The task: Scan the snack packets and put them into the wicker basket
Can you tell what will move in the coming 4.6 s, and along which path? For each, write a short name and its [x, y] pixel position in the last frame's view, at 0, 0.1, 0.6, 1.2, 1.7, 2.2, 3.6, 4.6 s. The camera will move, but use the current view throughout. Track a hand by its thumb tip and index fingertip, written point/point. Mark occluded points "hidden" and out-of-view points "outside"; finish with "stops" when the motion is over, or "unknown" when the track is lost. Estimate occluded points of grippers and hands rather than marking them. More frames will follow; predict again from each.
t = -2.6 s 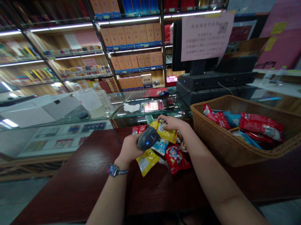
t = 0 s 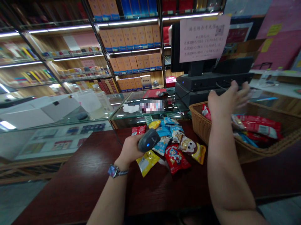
blue snack packet: [169, 122] [169, 122] [166, 122] [168, 115] [167, 114] [183, 99] [237, 119] [237, 119]
blue snack packet: [177, 134] [177, 134] [177, 134] [177, 134] [177, 134] [177, 134] [177, 127] [176, 116]
right hand: [212, 90]/[228, 81] [198, 94]/[203, 86] [167, 123]/[167, 122] [167, 110]/[165, 111] [168, 107]/[165, 106] [185, 93]/[183, 99] [171, 123]/[175, 122] [180, 108]/[176, 112]

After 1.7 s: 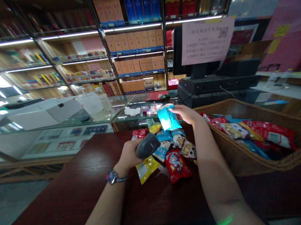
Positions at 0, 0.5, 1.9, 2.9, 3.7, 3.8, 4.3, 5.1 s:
blue snack packet: [168, 117] [185, 102] [243, 125] [243, 125] hidden hidden hidden hidden
blue snack packet: [179, 138] [179, 138] [178, 131] [177, 120] [259, 97] [247, 128] stops
yellow snack packet with cartoon face: [190, 151] [190, 151] [190, 151] [190, 151] [190, 151] [190, 151] [189, 150] [174, 132]
right hand: [169, 110]/[166, 110] [187, 97]/[185, 102] [172, 126]/[177, 125] [182, 112]/[177, 116] [224, 90]/[250, 79] [219, 90]/[243, 81] [180, 143]/[182, 140] [174, 125]/[172, 118]

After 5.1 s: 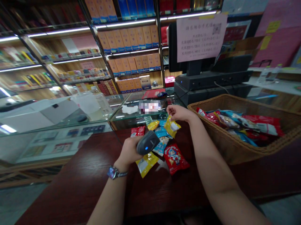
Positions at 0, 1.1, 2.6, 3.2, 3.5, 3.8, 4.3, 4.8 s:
yellow snack packet with cartoon face: [172, 126] [198, 96] [213, 103] stops
yellow snack packet: [153, 125] [153, 125] [176, 118] [176, 119] [177, 102] [208, 103] [218, 116] [218, 116]
right hand: [171, 121]/[170, 115] [209, 88]/[209, 86] [174, 104]/[174, 110] [175, 105]/[175, 111] [189, 91]/[186, 94] [217, 94]/[213, 91] [174, 123]/[168, 119] [167, 125]/[168, 127]

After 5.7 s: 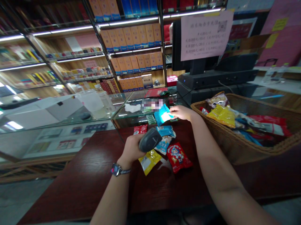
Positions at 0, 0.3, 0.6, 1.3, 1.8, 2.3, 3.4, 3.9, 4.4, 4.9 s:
blue snack packet: [164, 115] [166, 113] [169, 112] [171, 110] [209, 100] [208, 103] stops
blue snack packet: [166, 131] [166, 131] [166, 131] [166, 131] [166, 131] [166, 131] [166, 118] [168, 117] [169, 118] [166, 128]
right hand: [169, 115]/[172, 116] [171, 113]/[175, 115] [175, 112]/[179, 114] [178, 108]/[181, 112] [212, 94]/[211, 96] [202, 99]/[199, 96] [169, 123]/[170, 115] [172, 121]/[171, 113] [170, 120]/[171, 116] [166, 129]/[165, 125]

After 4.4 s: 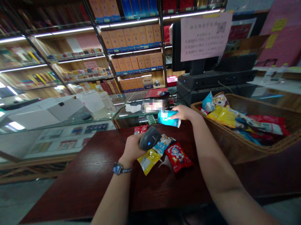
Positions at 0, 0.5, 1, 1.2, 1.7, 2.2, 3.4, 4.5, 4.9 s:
blue snack packet: [169, 118] [166, 128] [164, 129] [164, 129] [166, 126] [168, 126] [168, 129] [170, 126] [173, 97]
left hand: [149, 145]/[151, 138] [149, 145]/[150, 138] [148, 146]/[150, 139] [148, 145]/[150, 138] [148, 145]/[149, 140] [147, 146]/[150, 142] [148, 146]/[148, 144] [147, 146]/[147, 143] [146, 144]/[147, 140]
right hand: [171, 119]/[171, 116] [166, 129]/[166, 125] [160, 127]/[158, 125] [159, 124]/[158, 124] [166, 120]/[165, 123] [168, 120]/[167, 123] [173, 127]/[167, 126] [174, 124]/[169, 121] [186, 96]/[179, 96]

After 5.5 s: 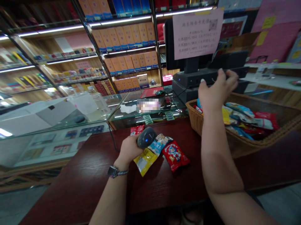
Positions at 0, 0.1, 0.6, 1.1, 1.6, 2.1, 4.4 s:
blue snack packet: [159, 143] [159, 143] [155, 145] [158, 127] [161, 120] [161, 115] [257, 106]
right hand: [203, 81]/[214, 71] [179, 94]/[180, 91] [164, 150]/[152, 142] [159, 138]/[156, 124] [159, 114]/[158, 117] [160, 111]/[159, 113] unknown

